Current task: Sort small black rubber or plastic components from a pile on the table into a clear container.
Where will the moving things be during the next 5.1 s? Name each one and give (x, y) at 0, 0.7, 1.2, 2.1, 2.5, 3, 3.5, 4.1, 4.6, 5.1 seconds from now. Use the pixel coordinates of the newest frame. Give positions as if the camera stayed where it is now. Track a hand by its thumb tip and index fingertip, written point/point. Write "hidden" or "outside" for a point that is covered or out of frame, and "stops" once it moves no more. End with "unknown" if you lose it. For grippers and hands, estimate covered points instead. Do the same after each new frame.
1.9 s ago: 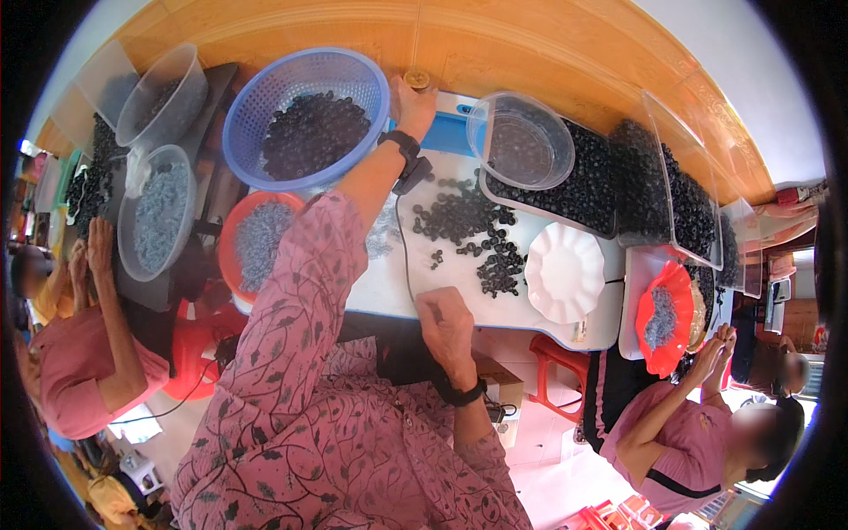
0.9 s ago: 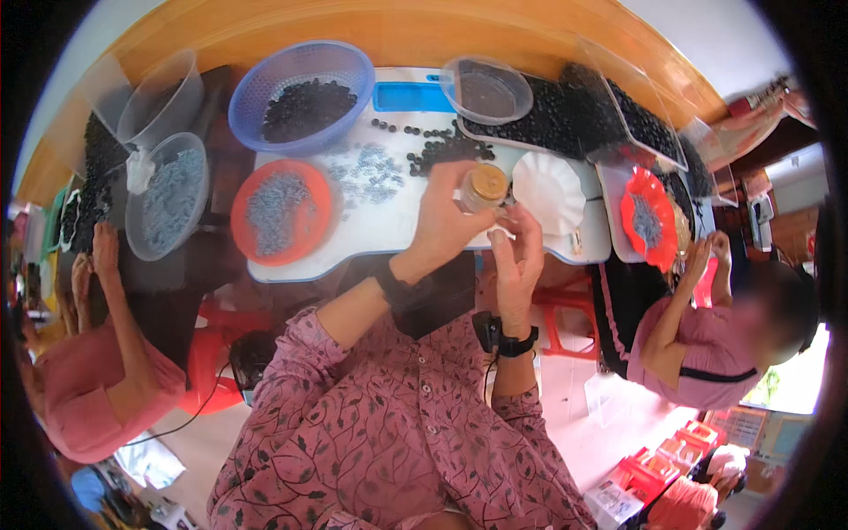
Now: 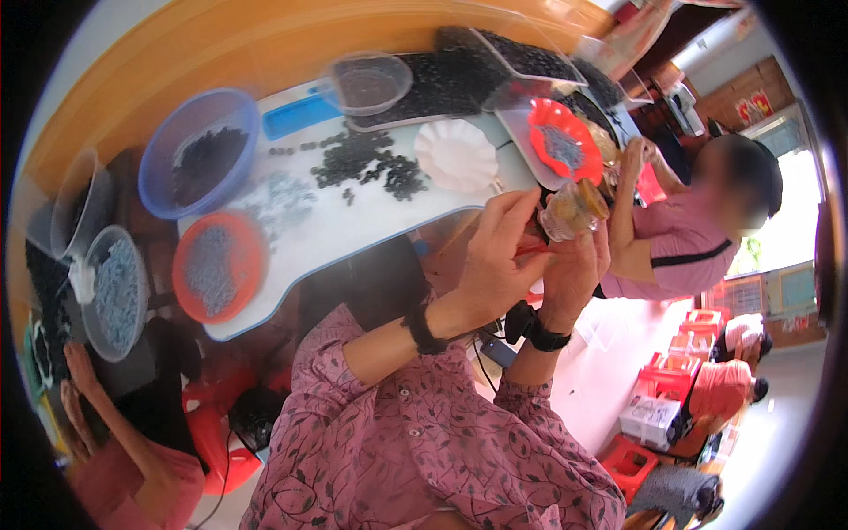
small glass jar with gold lid: (574, 211) (716, 341) (721, 404) (710, 435) (708, 442) (707, 455) (707, 464) (707, 456) (709, 446) (713, 425)
left hand: (543, 246)/(538, 190) (457, 291)/(452, 273) (412, 274)/(408, 270) stops
right hand: (580, 229)/(588, 193) (719, 377)/(738, 324) (708, 440)/(739, 381) (690, 467)/(732, 414) (688, 473)/(728, 420) (686, 484)/(729, 435) (685, 490)/(725, 449) (686, 486)/(728, 438) (690, 475)/(728, 432) (697, 453)/(728, 403)

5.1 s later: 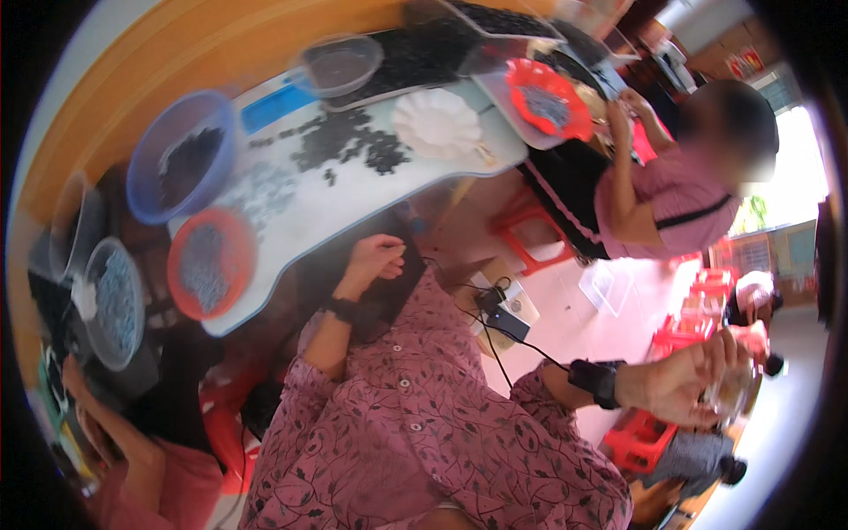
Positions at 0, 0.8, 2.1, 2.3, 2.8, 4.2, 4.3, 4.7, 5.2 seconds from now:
left hand: (404, 246)/(403, 244) (408, 247)/(407, 245) (397, 246)/(399, 243) (388, 248)/(389, 246) (356, 238)/(363, 236) (347, 234)/(358, 232) (346, 235)/(357, 233) (341, 232)/(351, 231) (334, 225)/(338, 221)
right hand: (716, 423)/(747, 366) (718, 427)/(750, 372) (419, 189)/(416, 182) (379, 194)/(375, 187) (362, 181)/(344, 165) (371, 189)/(348, 177) (371, 189)/(350, 178) (372, 188)/(360, 176) (375, 176)/(362, 160)

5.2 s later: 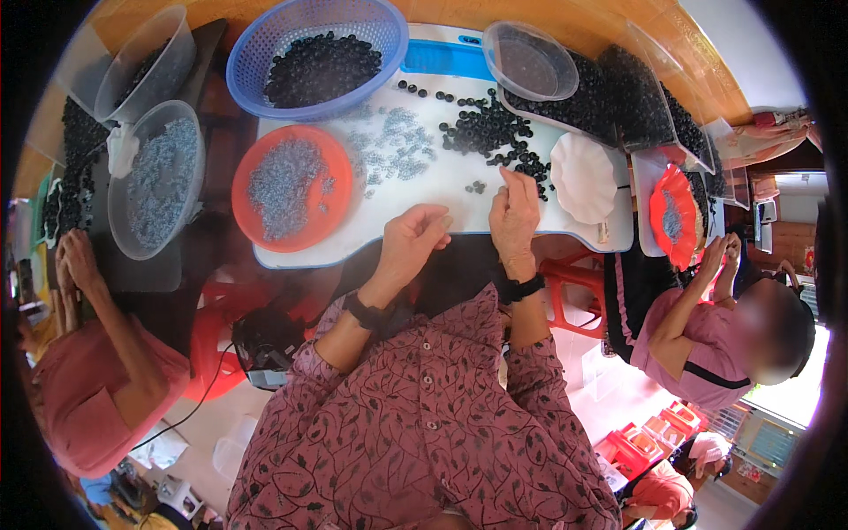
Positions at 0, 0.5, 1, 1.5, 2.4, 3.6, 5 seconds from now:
right hand: (505, 191)/(503, 170) (508, 186)/(496, 167) (493, 195)/(475, 179) (519, 200)/(510, 176) (603, 239)/(615, 237) (620, 267)/(613, 265) (598, 221)/(594, 201)

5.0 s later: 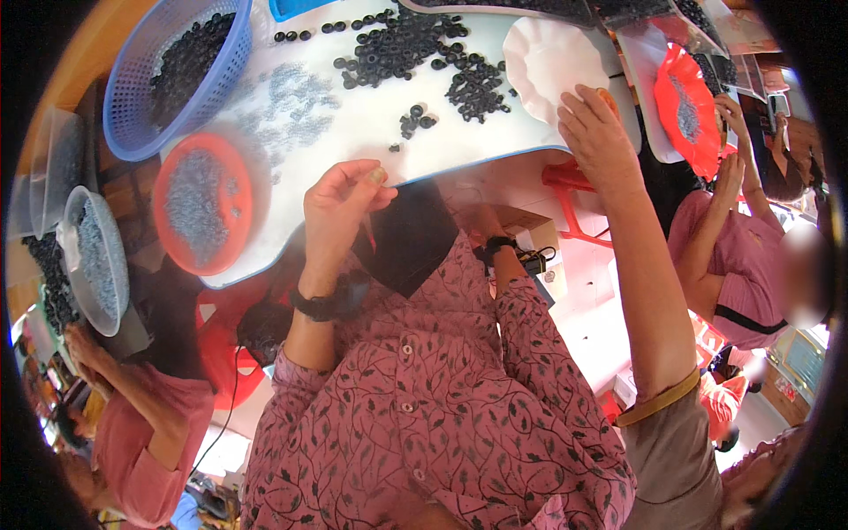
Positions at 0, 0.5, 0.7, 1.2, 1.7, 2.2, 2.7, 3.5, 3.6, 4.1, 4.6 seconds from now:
small glass jar with gold lid: (603, 103) (603, 103) (603, 103) (603, 103) (603, 103) (555, 56) (558, 63) (535, 59) (541, 59) (578, 32) (537, 22)
left hand: (375, 174)/(376, 166) (373, 179)/(371, 171) (367, 178)/(368, 170) (374, 180)/(375, 169) (382, 170)/(385, 161) (382, 168)/(386, 161) (387, 166)/(391, 160) (386, 160)/(392, 153) stops
right hand: (590, 123)/(580, 99) (658, 180)/(664, 174) (638, 166)/(641, 162) (457, 177)/(463, 171) (449, 199)/(450, 194) (542, 75)/(564, 84) (553, 54)/(574, 53) (600, 217)/outside (626, 255)/outside (727, 268)/outside (547, 235)/outside

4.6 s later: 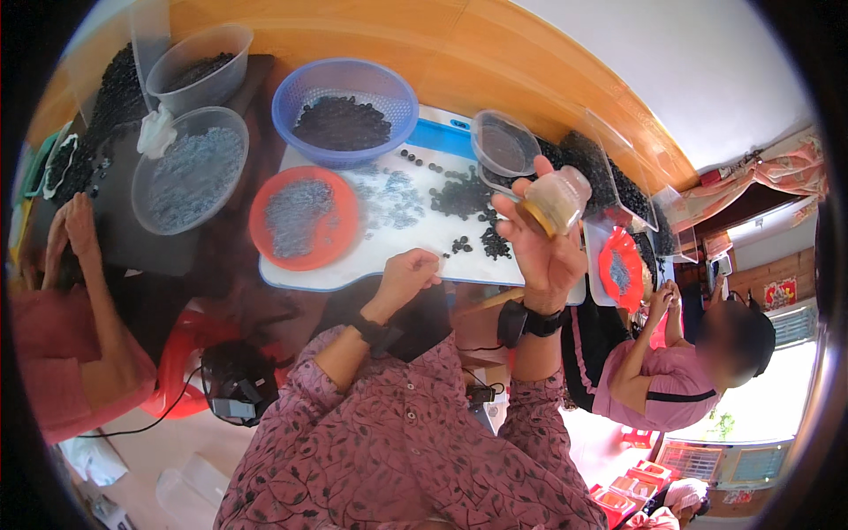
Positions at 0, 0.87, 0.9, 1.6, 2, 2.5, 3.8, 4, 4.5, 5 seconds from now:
small glass jar with gold lid: (554, 203) (441, 117) (438, 117) (442, 108) (445, 109) (442, 125) (472, 314) hidden hidden hidden
left hand: (434, 262)/(436, 261) (434, 276)/(437, 273) (434, 276)/(437, 274) (435, 275)/(438, 273) (435, 275)/(439, 274) (432, 270)/(436, 268) (455, 311)/(457, 293) (420, 284)/(421, 266) (417, 291)/(417, 272) (416, 305)/(414, 281)
right hand: (564, 232)/(538, 162) (425, 129)/(443, 124) (425, 129)/(444, 122) (432, 122)/(450, 110) (434, 119)/(448, 115) (427, 139)/(435, 141) (453, 327)/(458, 315) (449, 314)/(452, 311) (421, 260)/(421, 258) (399, 267)/(397, 265)

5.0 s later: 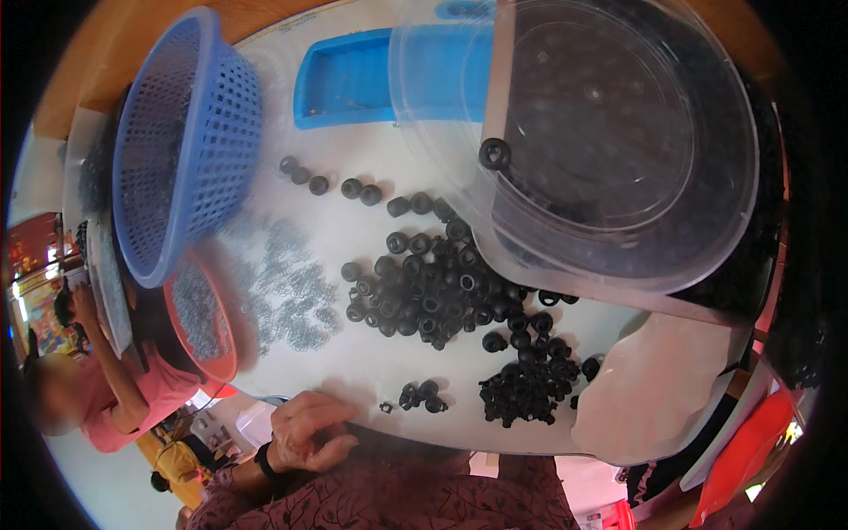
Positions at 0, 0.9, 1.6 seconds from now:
left hand: (353, 437)/(347, 412) (353, 445)/(346, 417) (348, 392)/(343, 375)
right hand: (476, 233)/(476, 229) (464, 239)/(463, 234) (505, 334)/(507, 323)

